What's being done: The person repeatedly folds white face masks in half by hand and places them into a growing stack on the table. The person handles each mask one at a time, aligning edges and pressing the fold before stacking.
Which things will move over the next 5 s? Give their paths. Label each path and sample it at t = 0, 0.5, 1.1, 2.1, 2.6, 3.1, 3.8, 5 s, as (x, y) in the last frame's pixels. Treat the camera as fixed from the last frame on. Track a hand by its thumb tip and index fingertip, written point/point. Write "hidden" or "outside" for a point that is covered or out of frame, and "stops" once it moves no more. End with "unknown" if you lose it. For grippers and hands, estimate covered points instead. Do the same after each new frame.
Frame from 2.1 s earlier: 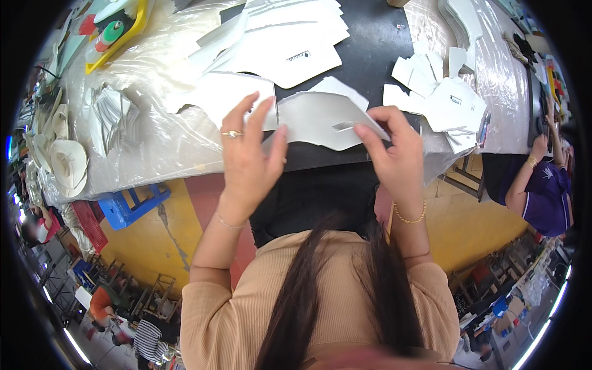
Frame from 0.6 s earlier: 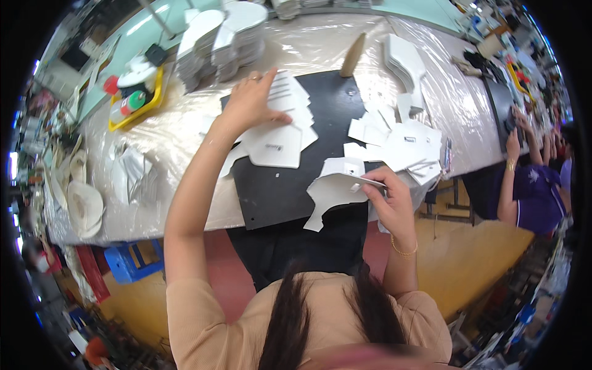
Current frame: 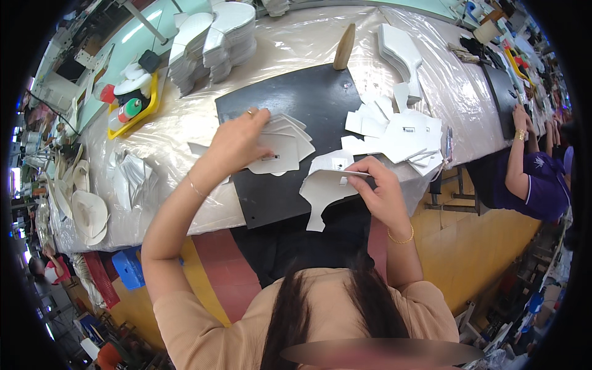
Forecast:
stack of white cut panels: (275, 145) (274, 134) (258, 115) stops
white layered panel with logo window: (327, 183) (337, 184) (345, 165) (295, 194) (297, 196) (297, 197) (300, 199) (305, 198)
left hand: (269, 152)/(264, 118) (275, 142)/(265, 118) (227, 141)/(206, 133) (276, 194)/(270, 183) (266, 193)/(288, 195) (296, 205)/(283, 191) (287, 208)/(272, 183) (311, 228)/(308, 212)
right hand: (350, 179)/(350, 172) (358, 180)/(358, 173) (343, 138)/(335, 136) (298, 180)/(290, 175) (309, 181)/(290, 174) (310, 182)/(295, 171) (321, 202)/(307, 189) (318, 202)/(308, 193)

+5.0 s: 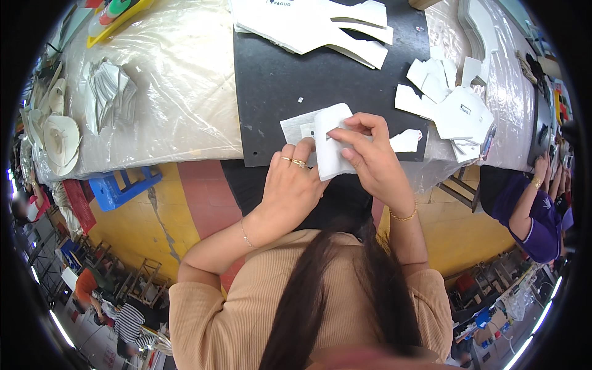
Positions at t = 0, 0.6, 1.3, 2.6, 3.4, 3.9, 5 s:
white layered panel with logo window: (327, 141) (340, 140) (321, 136) (317, 134) stops
left hand: (323, 178)/(325, 158) (317, 173)/(331, 143) (301, 142)/(292, 138) (294, 132)/(280, 138) (296, 132)/(282, 138) (297, 132)/(282, 137) (278, 117)/(260, 121)
right hand: (343, 151)/(334, 137) (371, 149)/(362, 142) (354, 144)/(347, 136) (341, 156)/(335, 143) (316, 172)/(303, 141) (337, 172)/(338, 134) (297, 183)/(287, 127)

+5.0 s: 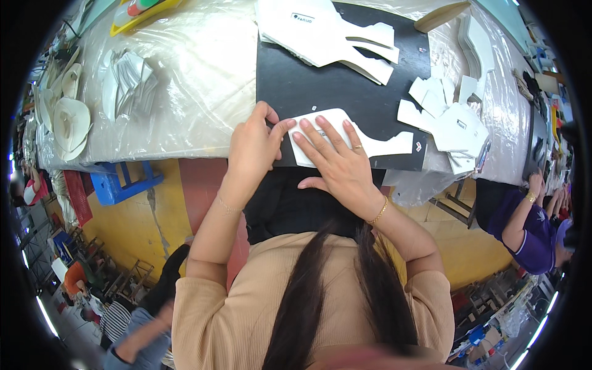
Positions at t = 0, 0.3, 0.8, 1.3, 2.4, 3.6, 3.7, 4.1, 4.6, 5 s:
white layered panel with logo window: (328, 138) (323, 138) (338, 136) (373, 140) (456, 128) stops
white layered panel with logo window: hidden hidden (310, 29) (307, 40) (342, 81) (322, 107) (321, 104) (332, 112) (329, 111) (306, 109)
left hand: (290, 123)/(274, 126) (289, 121)/(272, 125) (285, 47)/(264, 40) (281, 41)/(261, 33) (320, 127)/(322, 118) (316, 121)/(307, 117) (319, 121)/(306, 119) (323, 125)/(308, 132) (312, 116)/(310, 112) (292, 123)/(288, 110)
right hand: (304, 188)/(298, 133) (316, 191)/(322, 134) (349, 160)/(378, 123) (407, 152)/(415, 142) (333, 128)/(338, 116) (333, 135)/(335, 123) (327, 136)/(333, 123) (338, 121)/(346, 123) (345, 116)/(354, 121) (310, 132)/(315, 124)

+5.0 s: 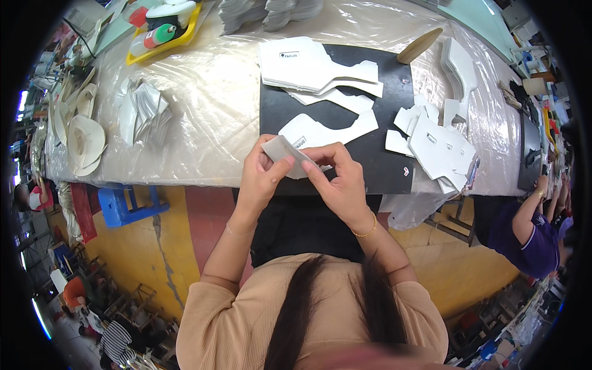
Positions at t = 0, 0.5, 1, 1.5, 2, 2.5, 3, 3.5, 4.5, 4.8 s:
white layered panel with logo window: (302, 144) (300, 141) (321, 140) (317, 148) (279, 156) (319, 163) (313, 166) stops
left hand: (291, 156)/(287, 145) (287, 148)/(285, 145) (290, 147)/(290, 147) (272, 152)/(261, 143) (274, 181)/(267, 162) (319, 192)/(304, 170) (303, 174)/(297, 180) (303, 178)/(296, 179) (303, 177)/(291, 184) (298, 176)/(285, 182)
right hand: (305, 164)/(310, 157) (299, 161)/(302, 150) (367, 133)/(366, 139) (350, 165)/(354, 163) (306, 161)/(305, 148) (361, 179)/(361, 169) (336, 189)/(332, 171) (328, 197)/(329, 167) (320, 203)/(316, 173) (317, 203)/(315, 172)

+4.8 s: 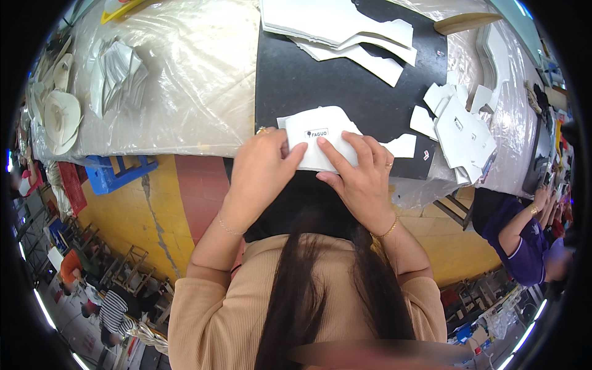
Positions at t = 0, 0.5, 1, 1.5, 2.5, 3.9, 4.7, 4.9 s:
white layered panel with logo window: (321, 138) (319, 137) (317, 135) (318, 131) (320, 135) (479, 141) stops
white layered panel with logo window: (311, 15) (311, 15) (311, 15) (311, 15) (311, 15) (346, 119) (342, 122) (344, 126)
left hand: (300, 145)/(284, 151) (290, 141)/(273, 152) (290, 139)/(271, 146) (288, 139)/(271, 136) (274, 144)/(252, 108) (303, 121)/(313, 112) (312, 144)/(315, 144) (321, 152)/(320, 149)
right hand: (321, 178)/(322, 143) (297, 188)/(307, 141) (320, 183)/(334, 131) (288, 185)/(294, 127) (341, 131)/(355, 104) (325, 161)/(336, 142) (325, 160)/(331, 149) (329, 162)/(337, 152)

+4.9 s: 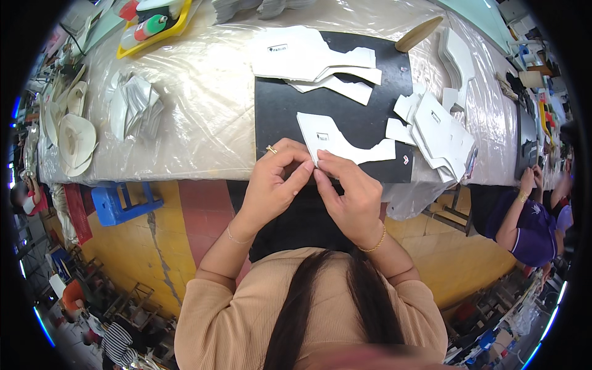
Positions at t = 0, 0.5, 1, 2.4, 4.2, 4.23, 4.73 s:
white layered panel with logo window: (326, 140) (326, 148) (318, 147) (327, 152) (302, 155) stops
left hand: (311, 164)/(310, 163) (310, 176)/(308, 174) (322, 166)/(318, 154) (310, 162)/(303, 169) (292, 157)/(291, 148) (292, 157)/(291, 149) (288, 161)/(287, 156)
right hand: (318, 172)/(323, 162) (336, 165)/(338, 162) (328, 166)/(328, 163) (344, 144)/(350, 150) (336, 178)/(338, 171) (339, 178)/(339, 172) (317, 183)/(310, 163)

